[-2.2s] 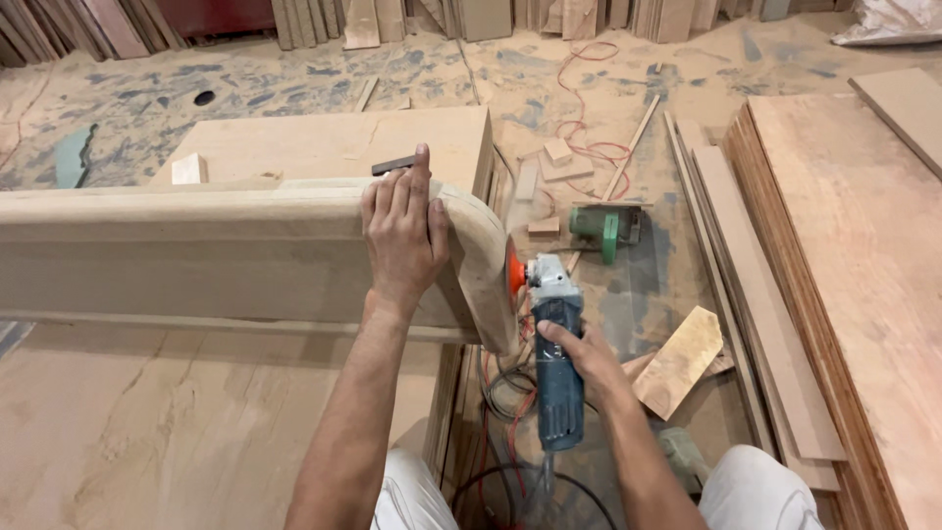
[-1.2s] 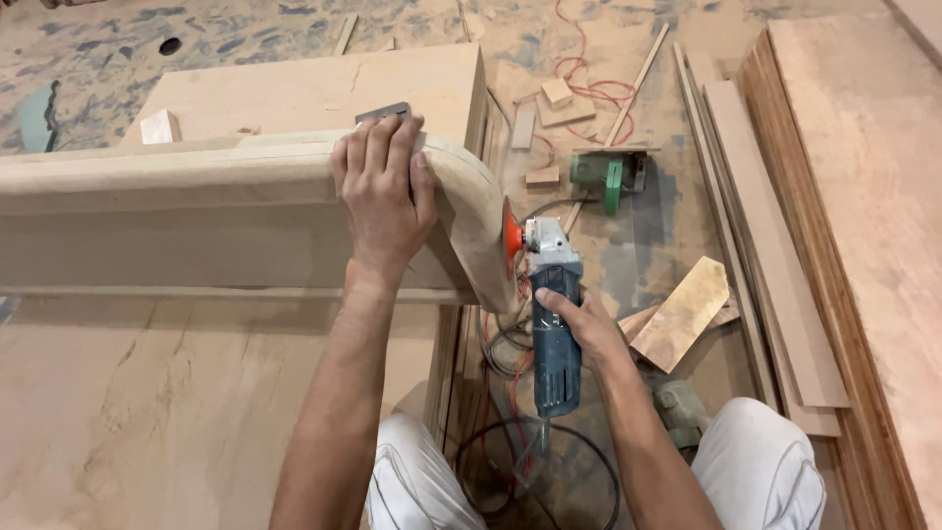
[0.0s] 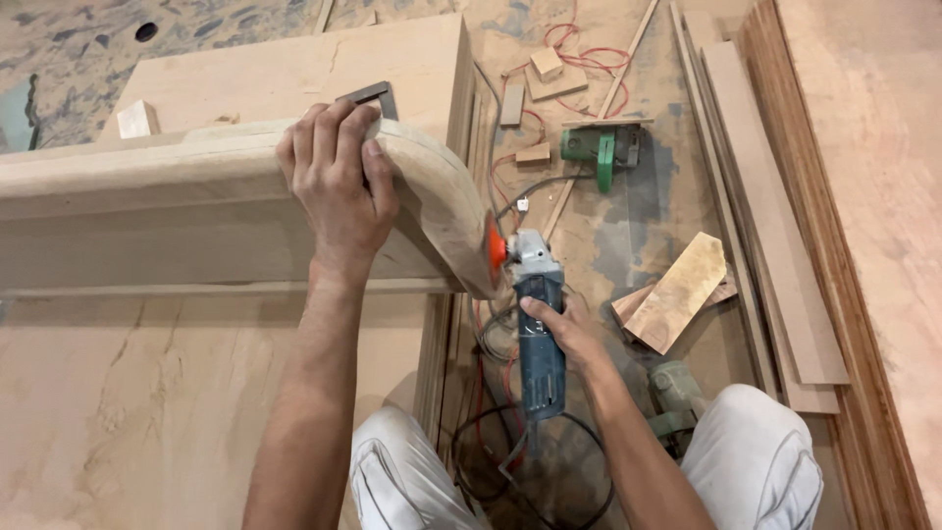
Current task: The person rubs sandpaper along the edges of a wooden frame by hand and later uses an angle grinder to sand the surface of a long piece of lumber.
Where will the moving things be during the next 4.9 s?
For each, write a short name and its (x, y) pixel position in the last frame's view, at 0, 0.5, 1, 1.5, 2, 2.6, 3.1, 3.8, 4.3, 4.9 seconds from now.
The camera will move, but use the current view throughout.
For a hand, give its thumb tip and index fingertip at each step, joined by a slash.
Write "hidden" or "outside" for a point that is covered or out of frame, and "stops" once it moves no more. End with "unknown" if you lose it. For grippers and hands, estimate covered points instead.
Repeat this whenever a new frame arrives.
blue angle grinder with orange sanding disc: (539, 312) (544, 320) (537, 292) (544, 323) (538, 307) (533, 291) (538, 316) (536, 292) (542, 337) (539, 331)
right hand: (526, 301)/(527, 295) (530, 311)/(530, 311) (521, 293)/(520, 286) (533, 311)/(531, 314) (524, 301)/(523, 295) (519, 286)/(520, 282) (524, 307)/(523, 308) (524, 294)/(523, 292) (530, 328)/(529, 334) (526, 328)/(528, 328)

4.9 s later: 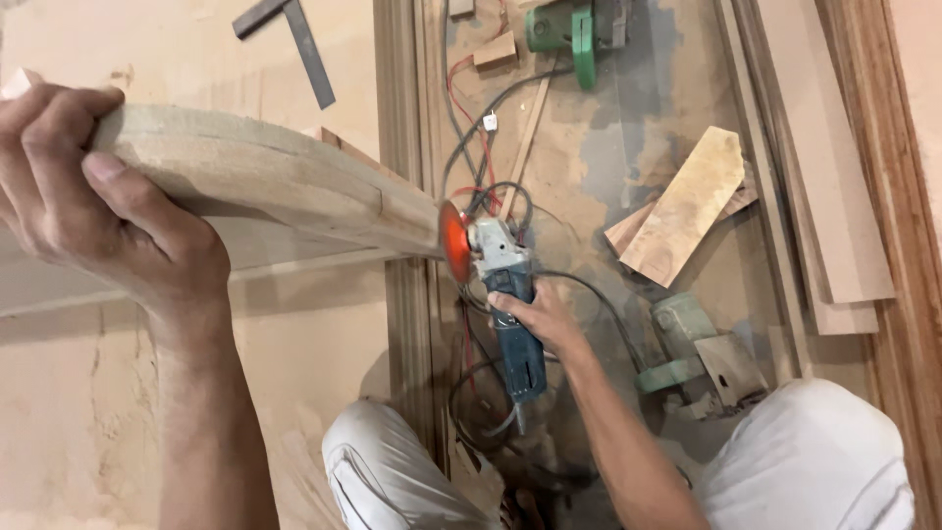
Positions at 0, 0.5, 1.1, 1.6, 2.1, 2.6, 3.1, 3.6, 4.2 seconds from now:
blue angle grinder with orange sanding disc: (511, 297) (524, 310) (526, 314) (525, 317) (516, 307) (525, 302) (504, 306) (530, 315) (520, 311)
left hand: (109, 168)/(117, 120) (105, 181)/(124, 123) (105, 172)/(119, 121) (102, 164)/(95, 115) (96, 161)/(90, 106) (110, 178)/(110, 129) (112, 165)/(133, 185) (97, 158)/(118, 130) (108, 165)/(89, 106)
right hand: (494, 299)/(499, 294) (510, 302)/(511, 303) (513, 309)/(512, 307) (512, 314)/(513, 312) (501, 307)/(502, 306) (508, 294)/(509, 290) (491, 308)/(494, 305) (515, 305)/(515, 304) (507, 309)/(506, 303)

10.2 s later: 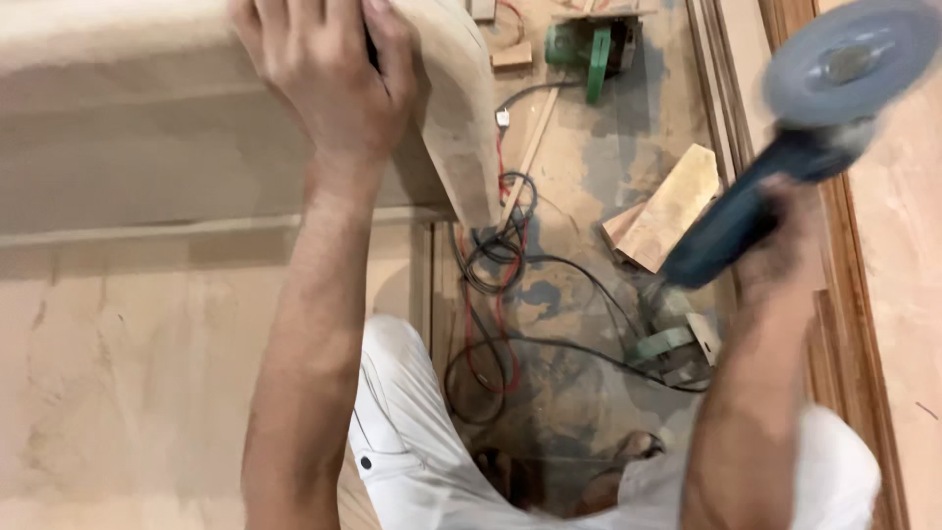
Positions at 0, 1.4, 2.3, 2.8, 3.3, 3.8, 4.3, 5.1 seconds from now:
blue angle grinder with orange sanding disc: (787, 159) (564, 225) (573, 212) (557, 220) (525, 235) (528, 260) (532, 261) (505, 260)
left hand: (370, 11)/outside outside outside outside outside outside outside outside
right hand: (780, 199)/(782, 173) (585, 207)/(548, 215) (581, 199)/(553, 198) (555, 212)/(547, 199) (507, 235)/(518, 221) (517, 249)/(515, 248) (523, 247)/(522, 251) (492, 252)/(492, 239)

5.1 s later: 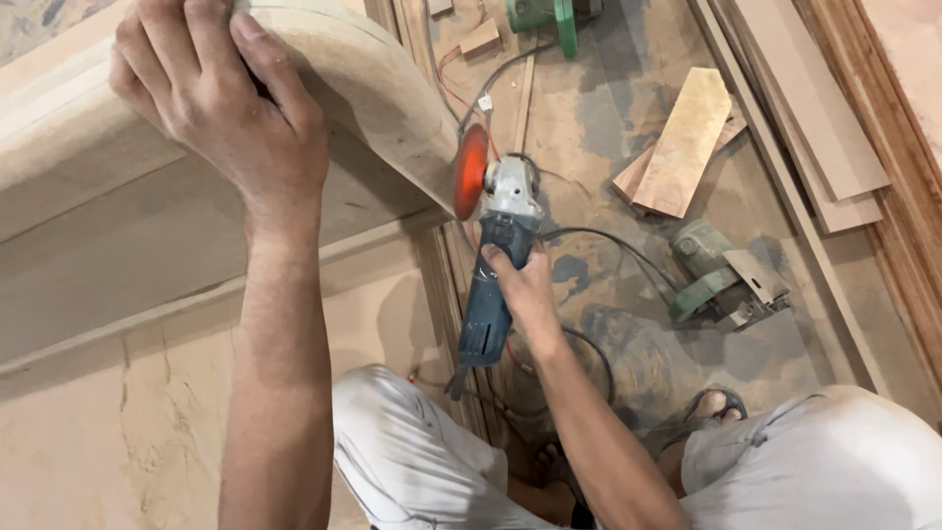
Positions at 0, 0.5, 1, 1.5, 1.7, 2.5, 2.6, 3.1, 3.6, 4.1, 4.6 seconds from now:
blue angle grinder with orange sanding disc: (500, 250) (490, 248) (519, 242) (490, 248) (479, 233) (532, 263) (538, 257) (512, 230) (495, 240) (515, 231) (530, 225)
right hand: (484, 246)/(483, 233) (472, 253)/(484, 234) (507, 246)/(506, 235) (473, 246)/(481, 229) (465, 246)/(481, 228) (547, 246)/(529, 253) (557, 236)/(532, 253) (504, 231)/(513, 214) (484, 248)/(495, 230) (507, 243)/(510, 225) (522, 234)/(521, 214)

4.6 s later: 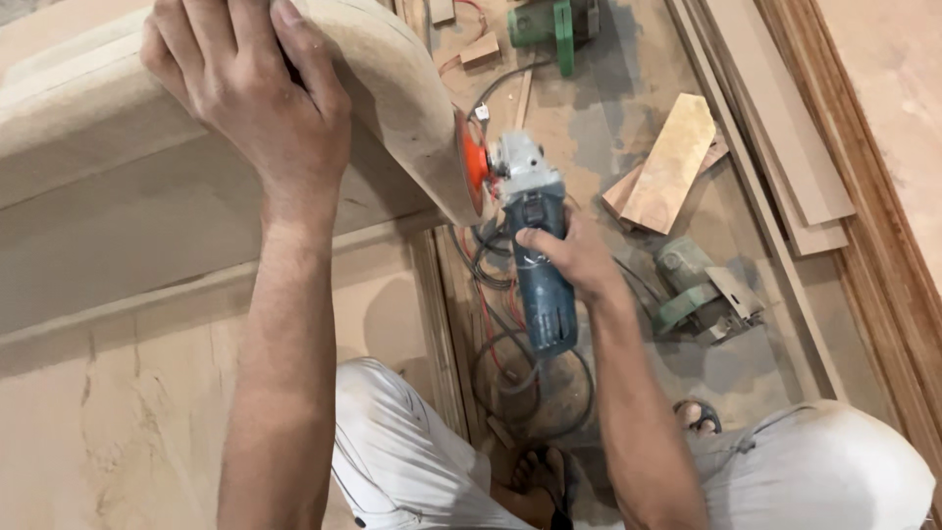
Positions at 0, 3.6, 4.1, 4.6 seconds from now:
blue angle grinder with orange sanding disc: (536, 230) (591, 345) stops
left hand: (284, 15)/outside (266, 31)/(260, 74) (273, 35)/outside unknown
right hand: (523, 241)/(521, 222) (419, 137)/(437, 66) (389, 113)/(393, 41) (444, 118)/(440, 94)

